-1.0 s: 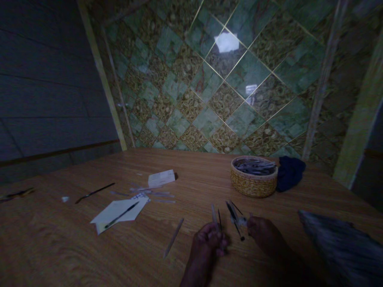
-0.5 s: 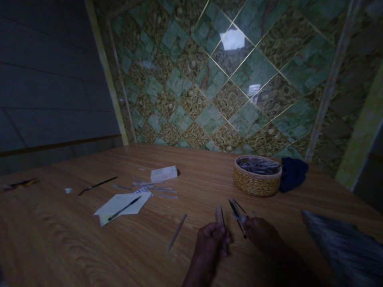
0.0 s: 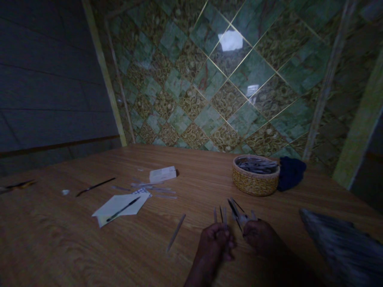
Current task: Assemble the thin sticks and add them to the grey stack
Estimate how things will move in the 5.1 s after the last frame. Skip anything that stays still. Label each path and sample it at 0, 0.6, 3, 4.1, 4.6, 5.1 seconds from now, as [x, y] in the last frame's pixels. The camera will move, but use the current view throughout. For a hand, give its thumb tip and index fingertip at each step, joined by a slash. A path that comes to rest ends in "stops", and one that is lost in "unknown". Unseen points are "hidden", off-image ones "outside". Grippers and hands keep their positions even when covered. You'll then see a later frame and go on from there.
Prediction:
translucent grey pen barrel: [226, 226] [233, 233] [216, 225] [222, 228] [229, 233] [239, 240]
left hand: [231, 230]/[230, 231] [237, 232]/[237, 237] [218, 219]/[217, 221] [222, 219]/[220, 220] [231, 226]/[229, 228] [246, 241]/[243, 244]
right hand: [247, 238]/[245, 240] [248, 247]/[248, 246] [237, 215]/[234, 213] [235, 256]/[237, 260] unknown

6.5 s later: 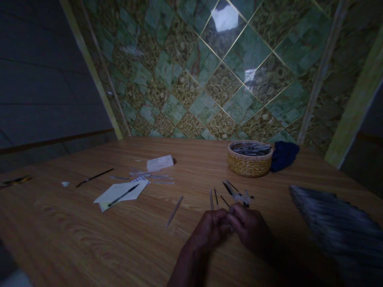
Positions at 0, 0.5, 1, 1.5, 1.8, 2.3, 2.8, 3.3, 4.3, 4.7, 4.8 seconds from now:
translucent grey pen barrel: [230, 217] [229, 215] [224, 204] [225, 204] [221, 204] [218, 204] [218, 205] [217, 205] [230, 209] [232, 212] [232, 213]
thin black pen refill: [234, 187] [234, 187] [234, 187] [234, 187] [234, 187] [234, 187] [234, 187] [234, 186] [249, 194] [243, 203] [239, 208]
left hand: [237, 230]/[235, 230] [237, 228]/[235, 228] [228, 211]/[227, 215] [227, 211]/[226, 216] [224, 209]/[222, 215] [218, 203]/[218, 216] [217, 205]/[216, 216] [218, 207]/[214, 217] [228, 212]/[227, 223] [231, 214]/[230, 227] [232, 214]/[231, 227]
right hand: [231, 215]/[232, 222] [231, 214]/[232, 220] [246, 215]/[244, 218] [245, 225]/[241, 226] [243, 222]/[239, 220] [252, 210]/[251, 215] [243, 190]/[242, 194] [238, 186]/[240, 186] [273, 189]/[267, 194] [263, 194]/[260, 199] [259, 198]/[254, 202]

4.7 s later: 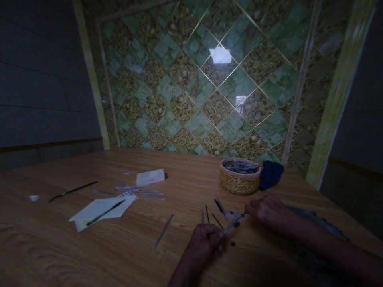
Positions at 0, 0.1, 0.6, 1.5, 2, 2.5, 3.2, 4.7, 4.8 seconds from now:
translucent grey pen barrel: [225, 230] [225, 231] [217, 226] [230, 238] [229, 240] [229, 242] [230, 244] stops
small black pen end cap: [233, 244] [233, 244] [233, 244] [245, 228] [244, 231] [243, 234] [244, 236] hidden hidden
left hand: [225, 232]/[223, 247] [225, 231]/[224, 247] [220, 224]/[219, 235] [230, 238]/[226, 254] [232, 240]/[227, 255] [232, 241]/[227, 260] [231, 244]/[226, 259] [230, 251]/[222, 254] [229, 251]/[222, 254]
right hand: [255, 211]/[252, 216] [251, 215]/[246, 219] [239, 244]/[235, 244] [246, 227]/[246, 227] [244, 229]/[244, 231] [241, 233]/[242, 234] [241, 233]/[245, 241] [240, 232]/[247, 249] [240, 229]/[247, 248]

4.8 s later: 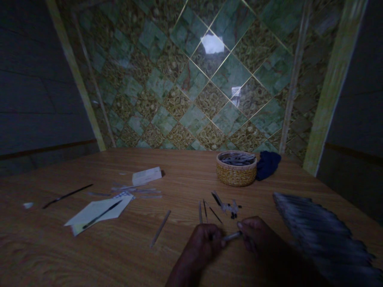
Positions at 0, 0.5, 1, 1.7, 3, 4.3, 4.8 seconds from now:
translucent grey pen barrel: [227, 238] [227, 238] [228, 239] [228, 238] [232, 235] [267, 243] hidden
left hand: [225, 244]/[218, 248] [226, 243]/[218, 248] [228, 244]/[219, 249] [227, 244]/[219, 245] [223, 239]/[222, 243] [244, 251]/[238, 260] [194, 219]/[192, 230]
right hand: [236, 222]/[243, 239] [237, 226]/[244, 237] [239, 229]/[245, 240] [237, 222]/[246, 240] [238, 225]/[244, 236] [289, 241]/[282, 247] unknown

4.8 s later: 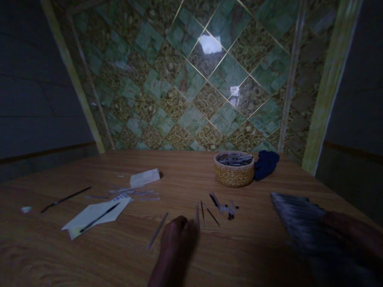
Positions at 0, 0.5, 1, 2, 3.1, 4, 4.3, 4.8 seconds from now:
translucent grey pen barrel: [197, 216] [197, 216] [198, 213] [198, 223] [205, 231] [211, 234] [214, 239] [219, 243]
thin black pen refill: [214, 218] [214, 218] [214, 218] [212, 215] [217, 249] [215, 250] [214, 251] [219, 251]
left hand: [191, 221]/[190, 232] [192, 220]/[192, 230] [200, 228]/[204, 230] [200, 223]/[197, 219] [204, 223]/[199, 216] [213, 227]/[206, 228] [211, 225]/[205, 222] [215, 231]/[212, 220]

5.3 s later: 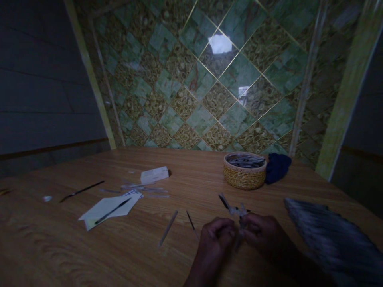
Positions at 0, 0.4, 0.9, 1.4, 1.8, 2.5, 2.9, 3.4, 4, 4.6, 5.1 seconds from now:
translucent grey pen barrel: [240, 234] [233, 238] [221, 232] [220, 233] [230, 231] [235, 236] [235, 238] [235, 241] stops
small black pen end cap: [241, 222] [241, 222] [241, 222] [242, 220] [243, 218] [245, 223] [246, 227] [246, 232] hidden hidden hidden
left hand: [237, 231]/[236, 228] [239, 232]/[240, 231] [227, 220]/[225, 219] [227, 222]/[226, 222] [237, 232]/[237, 236] [240, 239]/[241, 244] [241, 242]/[243, 248] [242, 246]/[246, 253] [241, 244]/[240, 255] [240, 246]/[242, 253] [241, 246]/[243, 253]
right hand: [243, 232]/[244, 236] [247, 211]/[246, 216] [247, 224]/[244, 226] [243, 225]/[241, 228] [246, 223]/[246, 219] [247, 227]/[246, 227] [249, 231]/[247, 232] [249, 234]/[250, 238] [243, 228]/[252, 239] [243, 226]/[254, 239] [244, 230]/[249, 234]

